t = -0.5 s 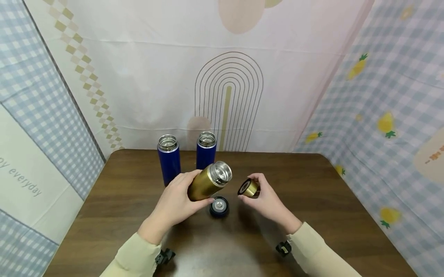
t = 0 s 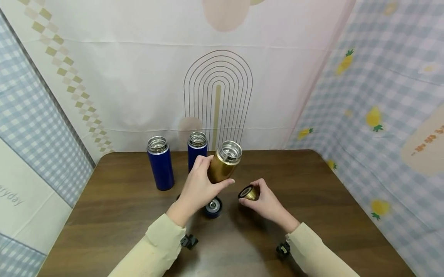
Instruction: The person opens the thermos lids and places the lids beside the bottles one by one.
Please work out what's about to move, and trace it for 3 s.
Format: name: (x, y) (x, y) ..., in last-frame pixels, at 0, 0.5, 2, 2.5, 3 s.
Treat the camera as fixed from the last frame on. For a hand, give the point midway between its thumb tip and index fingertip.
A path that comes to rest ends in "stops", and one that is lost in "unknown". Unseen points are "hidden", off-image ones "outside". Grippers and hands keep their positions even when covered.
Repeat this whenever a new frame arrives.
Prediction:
gold thermos bottle: (221, 167) (226, 164) (230, 161) (230, 159) (230, 157)
gold thermos lid: (248, 195) (245, 199) (239, 199) stops
left hand: (227, 169) (232, 162) (232, 158) (231, 156) (230, 154)
right hand: (247, 192) (245, 198) (239, 200) stops

